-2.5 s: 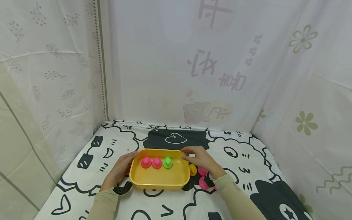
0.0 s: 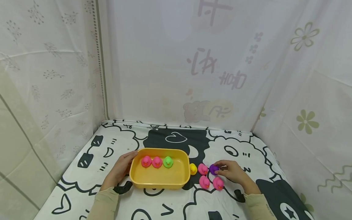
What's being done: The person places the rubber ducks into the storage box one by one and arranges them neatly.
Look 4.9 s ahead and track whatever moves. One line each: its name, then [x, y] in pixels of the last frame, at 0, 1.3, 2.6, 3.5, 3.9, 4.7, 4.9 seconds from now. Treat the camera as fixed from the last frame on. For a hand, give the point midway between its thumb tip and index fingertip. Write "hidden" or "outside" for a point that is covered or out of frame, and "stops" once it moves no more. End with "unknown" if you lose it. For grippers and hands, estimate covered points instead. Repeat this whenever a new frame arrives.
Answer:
purple rubber duck: [214, 170] [214, 169] [208, 160] [196, 155] [184, 156] [178, 160] [178, 161]
right hand: [210, 171] [210, 170] [204, 161] [192, 155] [180, 156] [172, 162] [171, 163]

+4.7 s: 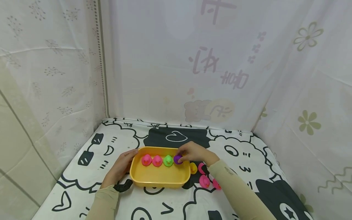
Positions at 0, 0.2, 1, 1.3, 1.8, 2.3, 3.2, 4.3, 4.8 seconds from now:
right hand: [172, 161] [171, 162] [172, 162] [172, 162] [172, 161] [171, 160] [181, 158] [192, 164] [189, 170]

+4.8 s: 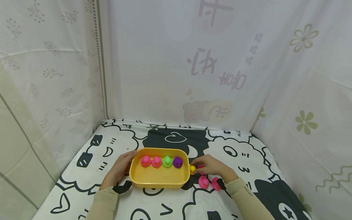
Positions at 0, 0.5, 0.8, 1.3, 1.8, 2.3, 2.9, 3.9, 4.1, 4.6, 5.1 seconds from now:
yellow rubber duck: [193, 169] [193, 170] [193, 170] [193, 170] [193, 169] [193, 165] [192, 157] [164, 158] [155, 162] [145, 172] [143, 173]
right hand: [188, 170] [188, 171] [187, 171] [187, 170] [188, 170] [188, 166] [189, 158] [160, 158] [151, 162] [141, 172] [138, 174]

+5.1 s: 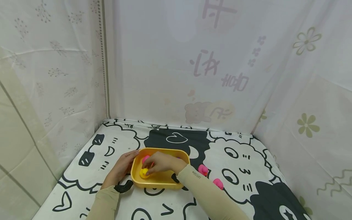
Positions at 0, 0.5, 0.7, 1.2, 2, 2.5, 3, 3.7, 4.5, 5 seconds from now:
right hand: [139, 174] [139, 174] [139, 174] [142, 172] [163, 159] [182, 154] [198, 163] [199, 171] stops

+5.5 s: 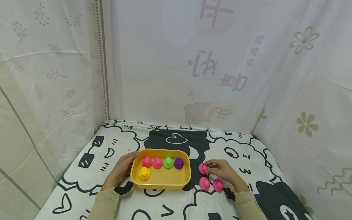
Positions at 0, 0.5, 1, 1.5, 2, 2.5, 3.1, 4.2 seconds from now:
pink rubber duck: [203, 169] [201, 159] [188, 154] [172, 163] [162, 167] [158, 169] [157, 174] [157, 174]
right hand: [200, 169] [198, 161] [184, 155] [167, 164] [158, 167] [153, 170] [151, 175] [151, 171]

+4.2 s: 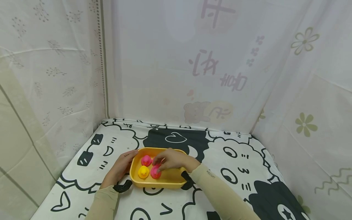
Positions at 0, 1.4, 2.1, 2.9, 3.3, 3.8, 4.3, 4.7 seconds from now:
pink rubber duck: [203, 184] [203, 184] [203, 182] [203, 182] [203, 180] [201, 174] [199, 170] [196, 166]
right hand: [150, 170] [197, 172] [201, 183] [201, 184] [201, 180] [198, 175] [196, 170] [192, 165]

